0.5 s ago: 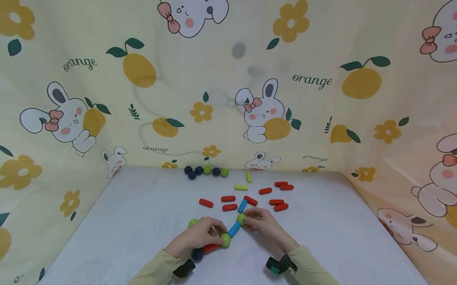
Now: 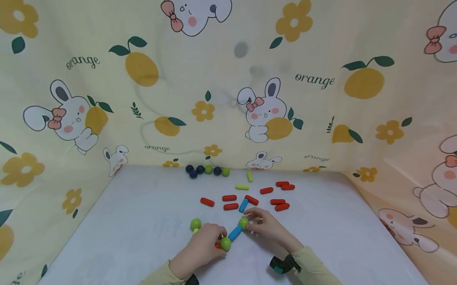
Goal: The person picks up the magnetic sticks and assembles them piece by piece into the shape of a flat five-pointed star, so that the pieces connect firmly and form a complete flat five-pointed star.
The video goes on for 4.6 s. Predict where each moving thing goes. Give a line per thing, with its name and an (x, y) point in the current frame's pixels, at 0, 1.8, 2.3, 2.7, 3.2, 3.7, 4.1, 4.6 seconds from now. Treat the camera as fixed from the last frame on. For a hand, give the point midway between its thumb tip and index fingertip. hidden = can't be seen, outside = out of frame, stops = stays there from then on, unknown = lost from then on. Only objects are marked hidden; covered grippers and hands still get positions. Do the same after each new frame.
magnetic stick and ball assembly: (218, 245) (182, 237) stops
green magnetic ball: (243, 223) (228, 239) stops
blue magnetic stick: (243, 205) (243, 205) (241, 210) (247, 212) (249, 220) (241, 231) stops
left hand: (231, 245) (233, 239) (233, 239) (232, 238) (230, 234) (230, 237) (231, 238) (235, 234)
right hand: (248, 219) (249, 203) (248, 209) (254, 211) (257, 219) (248, 229) stops

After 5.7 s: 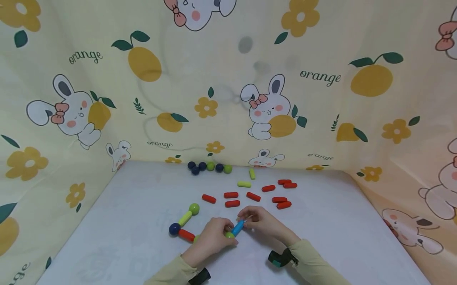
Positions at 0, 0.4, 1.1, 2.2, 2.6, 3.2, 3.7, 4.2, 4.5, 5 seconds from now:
magnetic stick and ball assembly: (186, 235) (179, 231) (173, 225) (172, 225) (173, 225) (172, 225) (193, 239) (191, 229) (192, 227) (187, 228)
green magnetic ball: (229, 235) (220, 241) (209, 244) (211, 242) (212, 238) (210, 238) (208, 244) (208, 244) (202, 248) (185, 252)
blue magnetic stick: (238, 228) (231, 236) (223, 242) (223, 241) (222, 235) (221, 233) (221, 234) (220, 234) (216, 239) (201, 246)
green magnetic ball: (228, 169) (228, 169) (228, 169) (231, 180) (239, 214) (232, 224) (232, 224) (232, 225) (228, 231) (215, 239)
left hand: (241, 236) (233, 241) (223, 244) (228, 243) (228, 238) (226, 237) (202, 213) (174, 211) (175, 207) (180, 200)
right hand: (245, 220) (248, 199) (236, 169) (233, 178) (241, 208) (235, 218) (235, 221) (235, 222) (232, 228) (219, 237)

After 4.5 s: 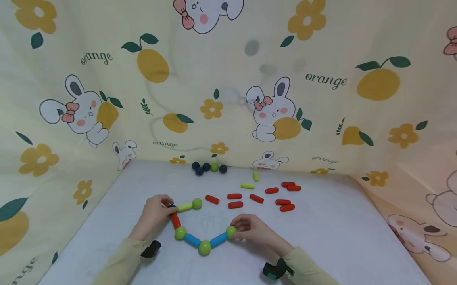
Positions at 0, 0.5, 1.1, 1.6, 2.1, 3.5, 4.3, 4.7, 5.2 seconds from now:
magnetic stick and ball assembly: (196, 227) (190, 228) (185, 224) (183, 222) (184, 222) (189, 228) (190, 227) stops
green magnetic ball: (205, 248) (188, 251) hidden hidden hidden (185, 253) stops
blue magnetic stick: (218, 240) (204, 246) (204, 240) (204, 239) (205, 238) (198, 244) stops
green magnetic ball: (231, 232) (218, 239) (214, 236) stops
red magnetic stick: (235, 204) (235, 204) (235, 204) (235, 204) (230, 207) (208, 220) stops
left hand: (179, 207) (184, 199) (217, 239) (217, 238) (216, 237) (203, 211) (203, 204) (208, 205) (195, 199)
right hand: (235, 229) (222, 237) (219, 234) (236, 204) (231, 207) (213, 221) (213, 221) (212, 220) (216, 218)

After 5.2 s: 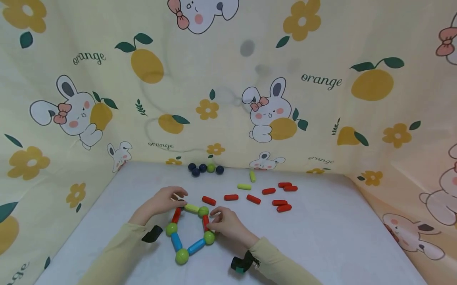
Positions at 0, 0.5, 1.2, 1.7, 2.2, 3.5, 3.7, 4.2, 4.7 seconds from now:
magnetic stick and ball assembly: (189, 230) (190, 230) (214, 238) (229, 234) (229, 233) (229, 233) (229, 233) (227, 230) (228, 228)
green magnetic ball: (182, 256) (182, 256) (194, 261) (212, 255) (212, 253) (213, 253) (213, 253) (211, 250) (212, 247)
blue magnetic stick: (196, 247) (196, 246) (211, 260) (228, 255) (228, 253) (228, 254) (228, 253) (226, 250) (227, 247)
green magnetic ball: (209, 237) (209, 237) (227, 258) (243, 255) (244, 253) (243, 254) (243, 254) (241, 250) (242, 246)
red magnetic stick: (206, 223) (206, 224) (231, 243) (247, 239) (247, 238) (247, 238) (247, 238) (244, 234) (245, 231)
red magnetic stick: (231, 197) (231, 197) (231, 197) (231, 197) (231, 197) (230, 197) (231, 195) (253, 198) (265, 220)
left hand: (191, 200) (179, 225) (205, 227) (215, 223) (216, 222) (219, 221) (219, 221) (217, 220) (217, 217)
right hand: (213, 220) (207, 209) (236, 226) (251, 223) (252, 222) (235, 194) (236, 194) (258, 199) (269, 220)

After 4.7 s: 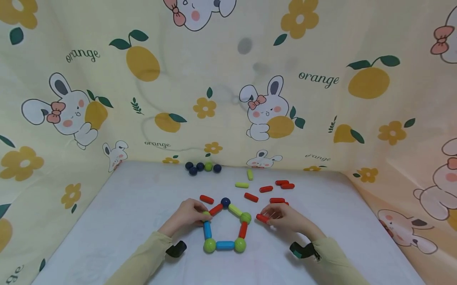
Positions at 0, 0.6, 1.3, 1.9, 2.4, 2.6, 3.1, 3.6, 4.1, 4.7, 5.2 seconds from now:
red magnetic stick: (251, 197) (251, 197) (251, 197) (251, 197) (250, 197) (250, 197) (257, 198) (260, 233) (256, 242) stops
right hand: (267, 218) (262, 221) (262, 218) (262, 195) (254, 196) (254, 196) (260, 199) (264, 231) (260, 242) (260, 242) (256, 243)

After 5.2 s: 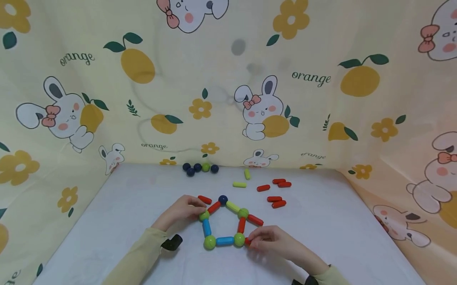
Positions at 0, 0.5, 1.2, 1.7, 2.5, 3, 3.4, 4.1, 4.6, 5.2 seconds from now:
magnetic stick and ball assembly: (224, 222) (224, 223) (236, 227) (242, 231) (246, 233) (247, 230) stops
green magnetic ball: (210, 242) (211, 244) (251, 248) (267, 235) (269, 228) (270, 224) stops
blue magnetic stick: (225, 241) (226, 241) (254, 234) (259, 224) (258, 220) (259, 217) stops
green magnetic ball: (239, 239) (240, 239) (258, 221) (252, 211) (248, 211) stops
red magnetic stick: (241, 226) (242, 226) (247, 213) (239, 212) stops
red magnetic stick: (255, 220) (255, 219) (247, 200) (228, 202) (223, 207) stops
red magnetic stick: (251, 241) (254, 241) (264, 213) (246, 200) (241, 201) stops
dark blue magnetic ball: (190, 172) (190, 172) (190, 172) (190, 172) (190, 172) (190, 172) (190, 172) (190, 173) (202, 175) (204, 195)
left hand: (211, 209) (212, 206) (217, 209) (219, 229) (227, 231) (217, 210) (198, 171) (199, 174) (210, 175) (211, 193)
right hand: (254, 241) (244, 252) (265, 228) (262, 216) (271, 223) (272, 221) (273, 218) unknown

